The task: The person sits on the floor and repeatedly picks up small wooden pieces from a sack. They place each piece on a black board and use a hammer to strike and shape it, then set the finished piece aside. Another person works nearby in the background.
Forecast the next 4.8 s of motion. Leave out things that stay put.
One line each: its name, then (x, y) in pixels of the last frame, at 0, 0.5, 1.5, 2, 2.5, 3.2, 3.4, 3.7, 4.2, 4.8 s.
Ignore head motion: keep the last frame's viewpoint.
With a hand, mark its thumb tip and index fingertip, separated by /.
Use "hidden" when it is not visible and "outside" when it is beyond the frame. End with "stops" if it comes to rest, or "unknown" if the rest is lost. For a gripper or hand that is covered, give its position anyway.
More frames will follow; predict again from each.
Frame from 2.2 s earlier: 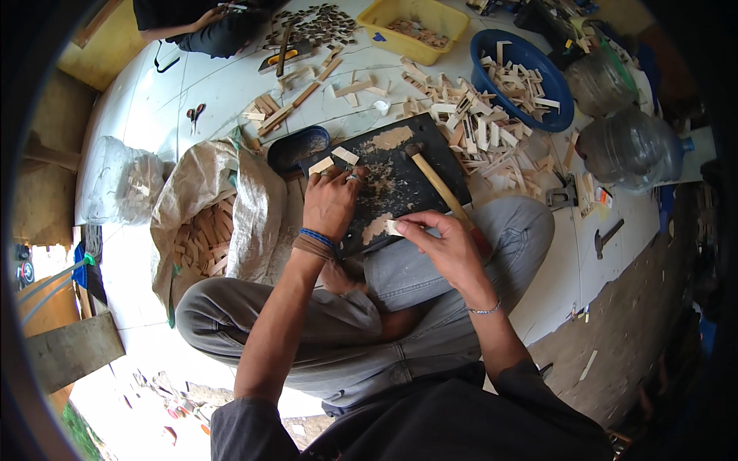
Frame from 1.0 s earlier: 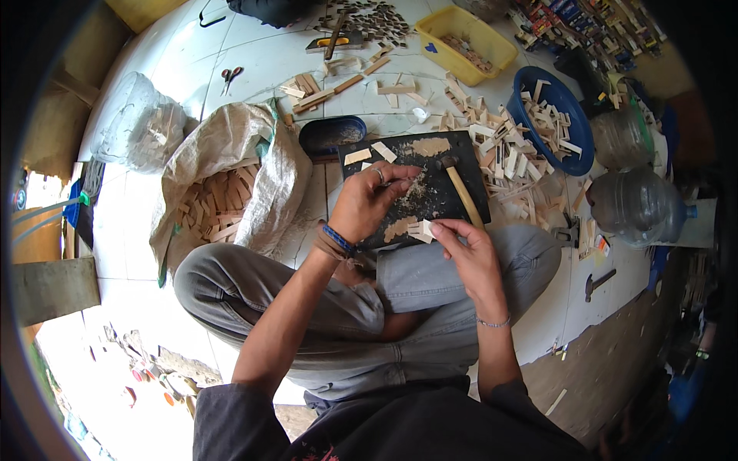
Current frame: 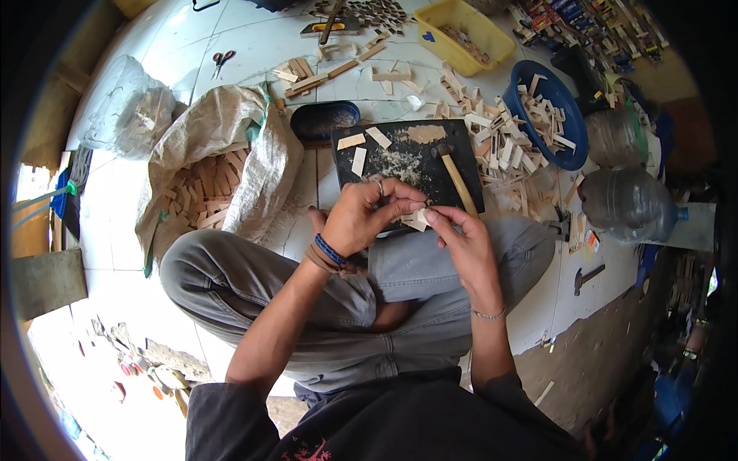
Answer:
hammer with wooden handle: (459, 184) (459, 184) (459, 184) (459, 184) (457, 186) (449, 191) (447, 189) (448, 191) (455, 197) (460, 208)
small pale wooden slat assembly: (415, 219) (415, 217) (413, 215) (409, 216) (416, 221) (418, 224) (420, 225) (424, 225) (429, 225) (430, 226)
left hand: (414, 210)/(418, 200) (409, 208)/(417, 198) (400, 213)/(411, 207) (397, 220)/(407, 210) (397, 222)/(411, 210) (395, 226)/(411, 212) (397, 228)/(414, 213) (400, 227)/(419, 213) (405, 229)/(427, 211) (412, 223)/(412, 194)
right hand: (428, 216)/(426, 215) (427, 216)/(424, 213) (418, 215)/(414, 210) (416, 215)/(414, 211) (445, 204)/(450, 200) (449, 223)/(464, 204) (450, 225)/(464, 205) (453, 224)/(464, 209) (463, 234)/(468, 216) (470, 248)/(472, 236)

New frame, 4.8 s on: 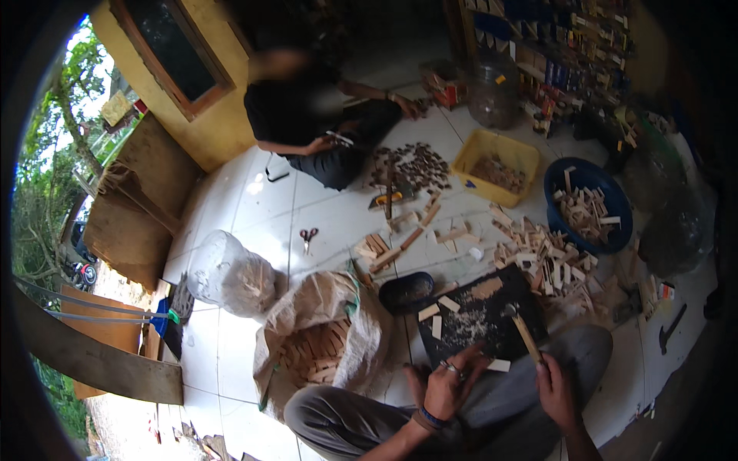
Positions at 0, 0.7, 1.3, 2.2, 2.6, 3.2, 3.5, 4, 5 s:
hammer with wooden handle: (526, 338) (529, 375) (543, 369) (504, 326) (504, 323) (504, 322) (505, 324) (530, 368) (547, 363)
left hand: (482, 366)/(478, 345) (486, 366)/(475, 348) (487, 365)/(478, 351) (489, 372)/(479, 344) (493, 371)/(489, 352) stops
right hand: (538, 370)/(540, 358) (552, 404)/(546, 378) (552, 401)/(547, 374) (502, 359)/(505, 369) (504, 356)/(505, 367) (503, 356)/(505, 366) (505, 356)/(507, 365) (548, 395)/(543, 366) (551, 395)/(552, 365)

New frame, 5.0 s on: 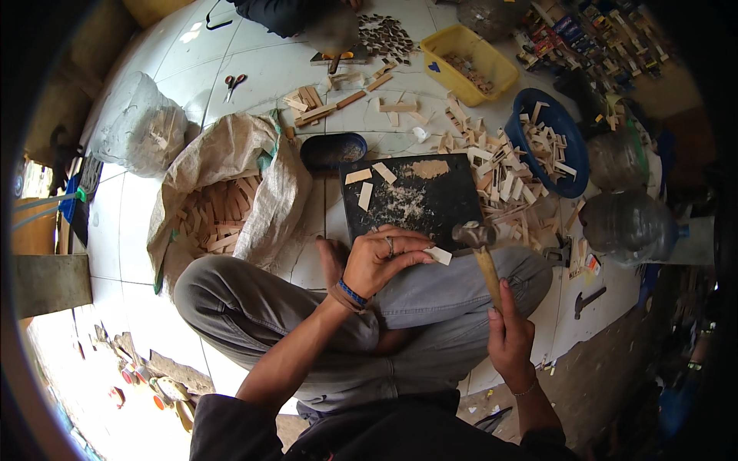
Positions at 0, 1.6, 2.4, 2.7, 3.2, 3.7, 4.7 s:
hammer with wooden handle: (489, 273) (500, 238) (519, 288) (488, 277) (471, 281) (471, 278) (548, 304)
right hand: (486, 312)/(496, 277) (484, 277)/(501, 239) (500, 316)/(513, 284) (497, 309)/(502, 278) (488, 310)/(490, 278) (490, 313)/(493, 284) (516, 318)/(539, 290)

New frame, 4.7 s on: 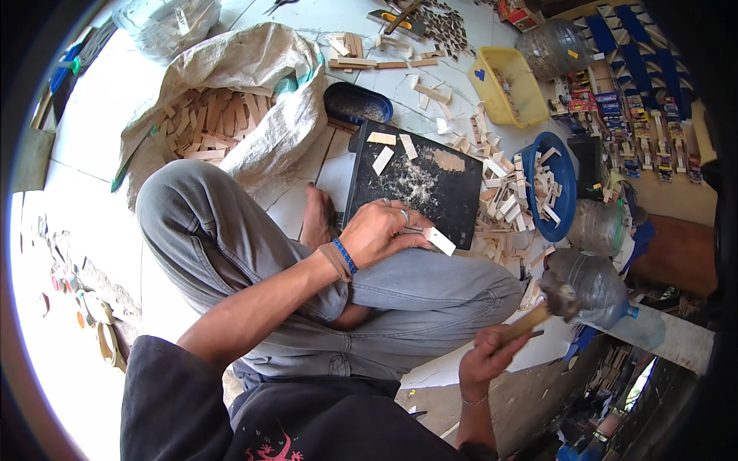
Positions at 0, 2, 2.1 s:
hammer with wooden handle: (525, 324) (447, 224) (447, 224)
small pale wooden slat assembly: (434, 239) (451, 213) (482, 221)
left hand: (425, 244)/(425, 229) (419, 207)/(418, 174) (391, 199)/(401, 158)
right hand: (484, 328)/(511, 309) (457, 242)/(453, 233) (509, 221)/(503, 210)

